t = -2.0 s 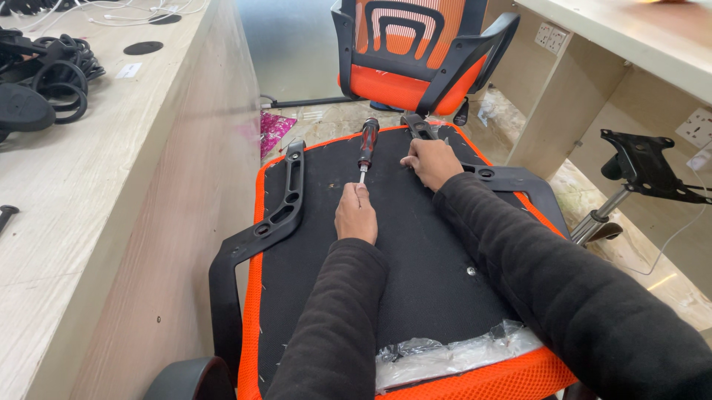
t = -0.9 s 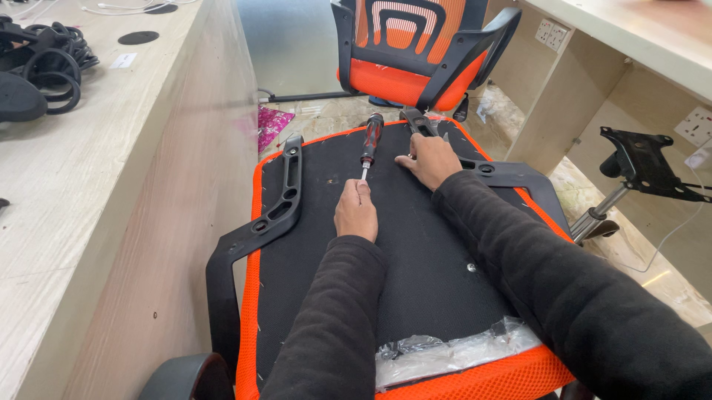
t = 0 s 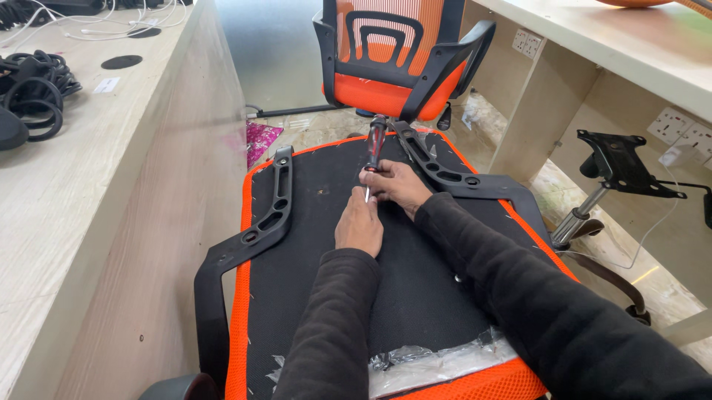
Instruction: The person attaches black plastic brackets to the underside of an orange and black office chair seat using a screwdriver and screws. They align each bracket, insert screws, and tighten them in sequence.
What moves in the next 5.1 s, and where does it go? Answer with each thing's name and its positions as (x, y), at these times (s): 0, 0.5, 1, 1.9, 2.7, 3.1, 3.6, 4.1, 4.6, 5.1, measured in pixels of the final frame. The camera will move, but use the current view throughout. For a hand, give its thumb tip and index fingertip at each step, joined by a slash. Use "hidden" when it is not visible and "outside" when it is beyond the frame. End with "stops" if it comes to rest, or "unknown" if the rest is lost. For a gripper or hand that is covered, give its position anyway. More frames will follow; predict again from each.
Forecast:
red and black screwdriver: (374, 153) (432, 106) (441, 126) (448, 151) (439, 94) (439, 90) (436, 91) (426, 90) (422, 88) (408, 92)
orange and black chair seat with armrests: (393, 256) (393, 256) (393, 256) (383, 248) (390, 240) stops
left hand: (373, 197)/(366, 199) (369, 226)/(376, 218) (363, 245)/(378, 224) (251, 202)/(249, 210) (359, 179)/(356, 178) (412, 156)/(404, 147) (413, 159)/(408, 157) (411, 160)/(402, 157) (410, 160)/(403, 155) (409, 151)/(405, 152)
right hand: (367, 177)/(365, 176) (419, 122)/(416, 120) (436, 130)/(430, 136) (454, 167)/(463, 165) (434, 107)/(427, 108) (433, 105)/(425, 111) (423, 111)/(420, 109) (415, 115)/(411, 114) (412, 116)/(408, 115) (402, 128)/(409, 128)

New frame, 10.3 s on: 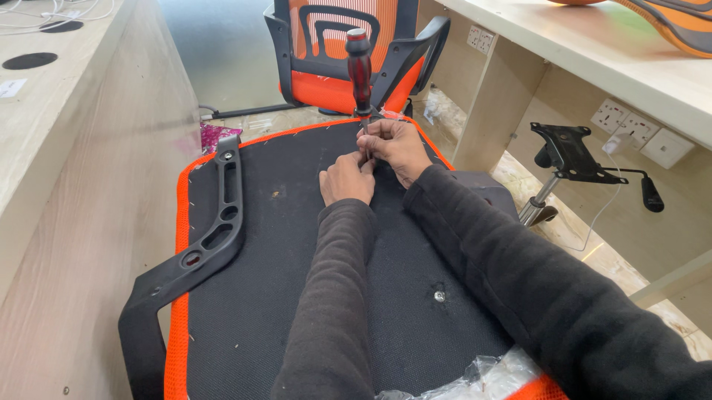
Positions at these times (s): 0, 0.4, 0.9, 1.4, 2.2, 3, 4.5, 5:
right hand: (363, 137)/(362, 135) (363, 138)/(363, 133) (363, 139)/(360, 134) (362, 140)/(360, 137) (366, 134)/(362, 134) (373, 118)/(363, 107) (365, 111)/(357, 108) (350, 114)/(358, 111)

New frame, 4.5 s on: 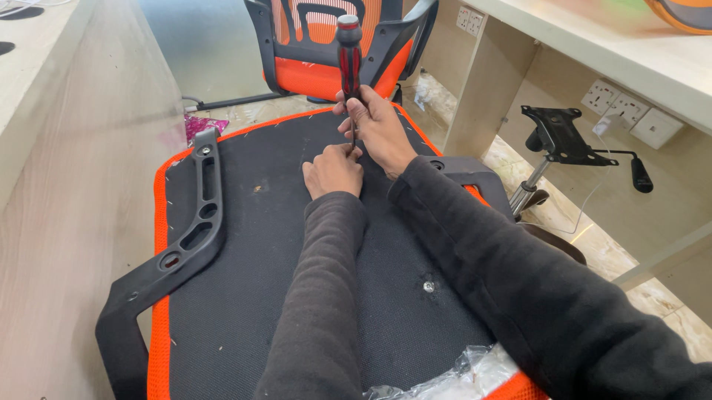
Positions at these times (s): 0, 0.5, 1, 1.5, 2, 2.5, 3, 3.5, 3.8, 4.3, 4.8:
red and black screwdriver: (350, 82) (341, 81) (341, 79) (342, 81) (340, 80) (314, 151) (316, 170) (335, 169) (331, 185) (326, 232) (347, 268)
left hand: (354, 152)/(354, 155) (355, 150)/(352, 153) (356, 150)/(353, 151) (355, 151)/(354, 155) (358, 154)/(355, 153) (320, 172)/(322, 167) (275, 190)/(265, 181) (285, 202)/(266, 190) (278, 192)/(269, 203) (265, 180)/(269, 172) (253, 168)/(276, 159)
right hand: (350, 99)/(342, 96) (334, 102)/(343, 100) (337, 99)/(352, 100) (343, 93)/(334, 97) (339, 91)/(332, 92) (329, 161)/(330, 143) (329, 179)/(335, 164) (347, 176)/(355, 164) (344, 193)/(350, 178) (334, 222)/(333, 215) (268, 186)/(266, 181)

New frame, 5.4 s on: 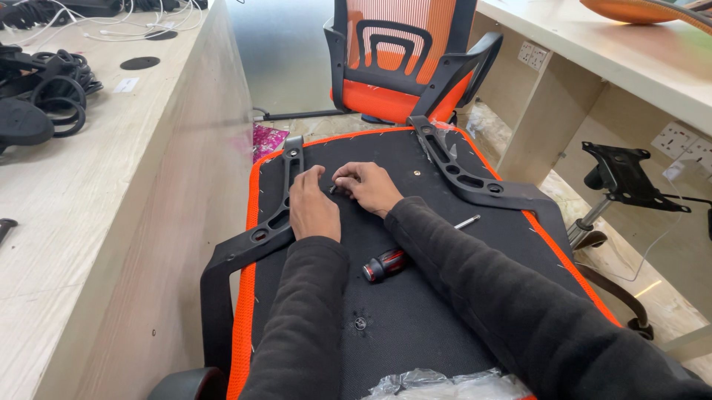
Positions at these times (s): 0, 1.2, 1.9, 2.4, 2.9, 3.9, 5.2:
left hand: (319, 192)/(321, 173) (330, 196)/(326, 176) (334, 200)/(331, 175) stops

